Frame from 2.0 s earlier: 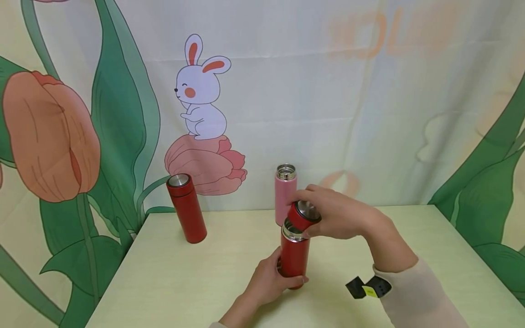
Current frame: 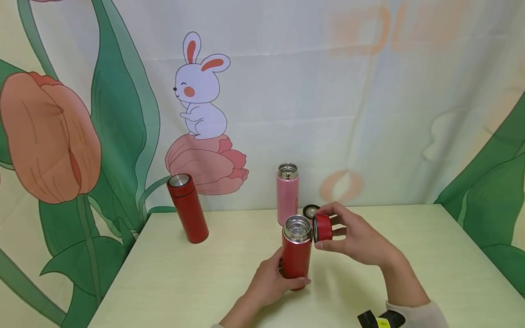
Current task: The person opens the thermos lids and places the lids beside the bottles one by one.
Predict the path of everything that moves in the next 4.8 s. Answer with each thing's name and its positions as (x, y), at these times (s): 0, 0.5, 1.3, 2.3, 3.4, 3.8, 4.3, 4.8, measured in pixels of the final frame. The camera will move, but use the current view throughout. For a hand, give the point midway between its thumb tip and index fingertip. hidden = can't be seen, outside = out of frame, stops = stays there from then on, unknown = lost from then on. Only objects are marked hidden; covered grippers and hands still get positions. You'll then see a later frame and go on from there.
red thermos lid: (322, 228) (322, 232) (322, 245) (324, 251) (327, 254) stops
right hand: (304, 223) (304, 226) (304, 237) (306, 241) (307, 244) (308, 246) stops

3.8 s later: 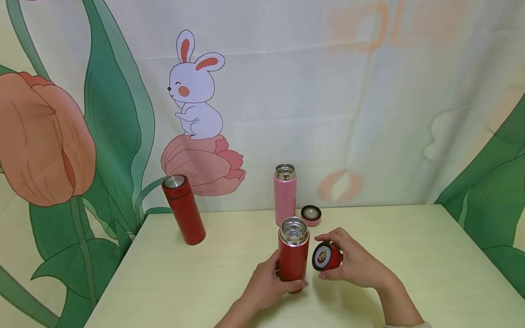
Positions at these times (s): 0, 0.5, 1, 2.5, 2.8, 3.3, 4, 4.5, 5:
red thermos lid: (326, 257) (325, 257) (325, 257) (325, 261) (325, 264) (324, 267) (323, 270) stops
right hand: (305, 248) (304, 249) (305, 250) (307, 255) (309, 256) (309, 260) (308, 263) stops

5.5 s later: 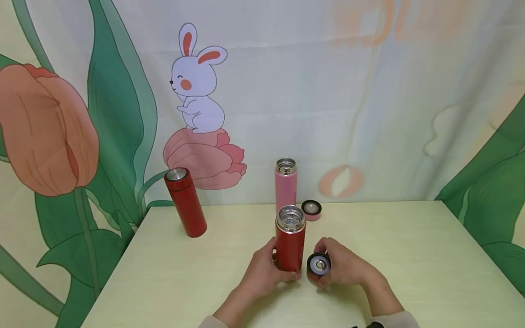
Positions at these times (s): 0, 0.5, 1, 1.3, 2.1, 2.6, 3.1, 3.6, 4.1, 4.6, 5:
red thermos bottle: (290, 243) (280, 235) (267, 225) (259, 219) (246, 210) (237, 203) (233, 201) (233, 199) (230, 195) stops
red thermos lid: (318, 265) (312, 259) (303, 249) (296, 241) (273, 227) (265, 223) (260, 220) (256, 218) (255, 215) stops
left hand: (286, 247) (278, 238) (267, 228) (259, 223) (246, 214) (238, 206) (235, 205) stops
right hand: (305, 258) (299, 250) (289, 238) (282, 231) (265, 218) (257, 214) (254, 212) (251, 209) (251, 207) stops

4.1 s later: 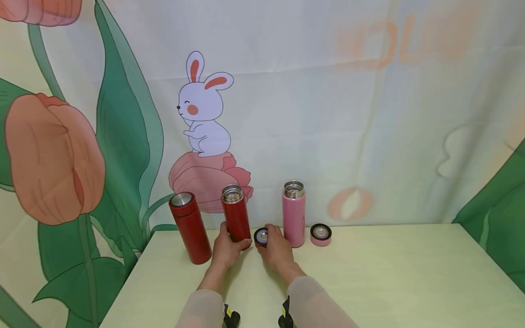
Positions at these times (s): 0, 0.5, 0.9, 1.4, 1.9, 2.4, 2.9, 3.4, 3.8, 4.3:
left hand: (237, 223) (237, 223) (237, 223) (238, 226) (235, 235) (233, 246) (215, 245) (194, 238) (187, 233) (190, 227)
right hand: (257, 228) (256, 228) (254, 227) (258, 232) (261, 239) (255, 244) (231, 241) (215, 235) (209, 234) (204, 233)

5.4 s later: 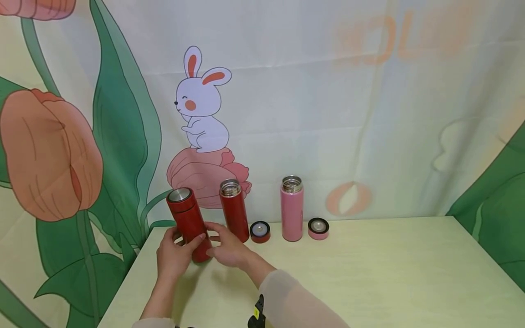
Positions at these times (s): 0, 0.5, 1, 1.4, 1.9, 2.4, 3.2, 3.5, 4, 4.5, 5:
red thermos with steel-topped lid: (189, 225) (196, 228) (205, 232) (214, 234) (229, 236) (248, 239) (277, 245) (286, 248) (300, 256) (305, 262) (307, 267)
left hand: (194, 222) (200, 225) (208, 228) (216, 229) (230, 231) (246, 236) (272, 240) (281, 242) (292, 251) (297, 256) (299, 261)
right hand: (205, 228) (211, 226) (217, 230) (224, 231) (237, 233) (254, 237) (278, 243) (286, 246) (296, 255) (303, 261) (305, 266)

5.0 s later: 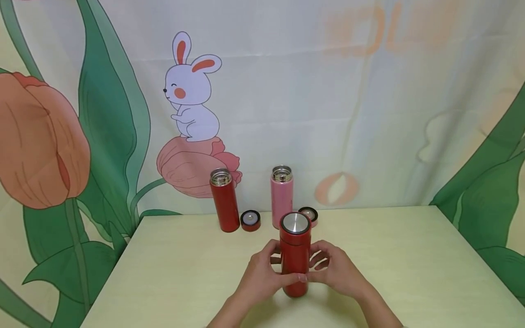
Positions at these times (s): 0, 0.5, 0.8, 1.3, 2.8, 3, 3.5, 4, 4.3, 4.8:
right hand: (293, 254) (293, 257) (292, 258) (291, 257) (292, 260) (294, 256) (296, 244) (293, 230) (288, 227) (279, 226)

